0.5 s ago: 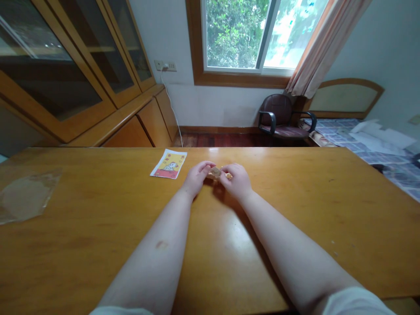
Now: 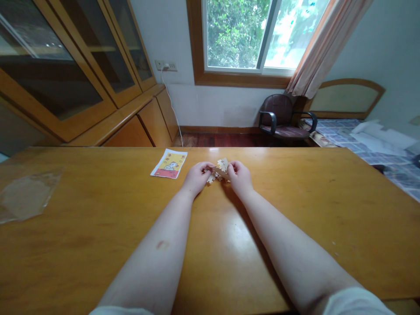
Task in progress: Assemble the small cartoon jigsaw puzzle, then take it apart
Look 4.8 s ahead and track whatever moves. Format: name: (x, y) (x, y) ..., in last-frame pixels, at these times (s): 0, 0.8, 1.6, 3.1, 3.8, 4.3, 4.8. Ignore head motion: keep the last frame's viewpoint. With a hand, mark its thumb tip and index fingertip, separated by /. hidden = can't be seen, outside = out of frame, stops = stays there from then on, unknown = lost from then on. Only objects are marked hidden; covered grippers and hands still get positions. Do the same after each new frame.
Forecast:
small cartoon jigsaw puzzle pieces: (219, 171) (217, 178) (217, 178) (216, 179) stops
left hand: (211, 171)/(214, 167) (218, 175)/(220, 167) (216, 172)/(218, 169) (215, 173)/(217, 171) (204, 165)/(207, 165) (214, 169)/(215, 168) (211, 169)/(213, 168)
right hand: (229, 165)/(226, 169) (220, 171)/(219, 170) (220, 171)/(220, 169) (219, 172)/(220, 174) (207, 193)/(204, 186) (216, 177)/(213, 173) (216, 178)/(212, 175)

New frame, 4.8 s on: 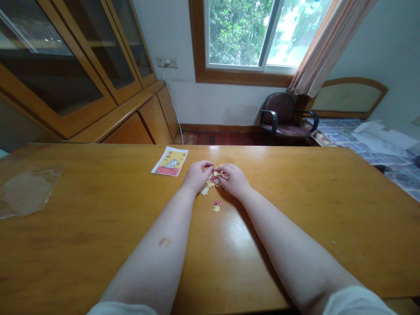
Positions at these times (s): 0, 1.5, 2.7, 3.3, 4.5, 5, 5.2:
small cartoon jigsaw puzzle pieces: (215, 178) (224, 177) (220, 177) stops
left hand: (212, 167)/(214, 166) (220, 176)/(223, 170) (228, 193)/(232, 175) (228, 192)/(229, 179) (224, 182)/(229, 183) (216, 168)/(219, 166) (217, 168)/(219, 166)
right hand: (217, 176)/(213, 173) (232, 161)/(230, 165) (238, 158)/(235, 164) (237, 159)/(234, 164) (232, 161)/(230, 167) (223, 168)/(221, 169) (225, 166)/(224, 171)

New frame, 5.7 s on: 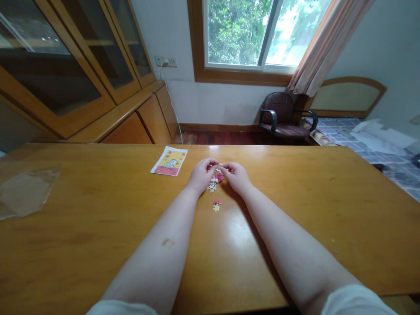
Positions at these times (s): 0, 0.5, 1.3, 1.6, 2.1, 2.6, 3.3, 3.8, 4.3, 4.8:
left hand: (216, 166)/(218, 164) (209, 167)/(211, 167) (217, 167)/(218, 166) (215, 166)/(217, 165) (211, 165)/(214, 164) (218, 168)/(220, 168) (216, 167)/(218, 166) (202, 159)/(205, 160) (200, 160)/(204, 159) (198, 157)/(205, 157)
right hand: (220, 168)/(220, 170) (219, 174)/(219, 172) (221, 168)/(221, 168) (223, 169)/(220, 167) (219, 176)/(220, 176) (221, 169)/(220, 169) (221, 170)/(220, 170) (209, 188)/(210, 185) (222, 169)/(222, 169) (220, 168)/(219, 164)

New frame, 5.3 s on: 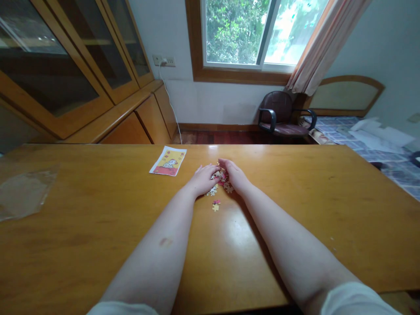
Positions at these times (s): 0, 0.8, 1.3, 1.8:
small cartoon jigsaw puzzle pieces: (219, 179) (217, 184) (217, 186) (209, 187)
left hand: (218, 178)/(222, 169) (221, 181)/(218, 166) (213, 168)/(212, 163) (216, 204)/(206, 175)
right hand: (225, 160)/(218, 160) (217, 170)/(214, 164) (223, 163)/(219, 161) (212, 183)/(213, 169)

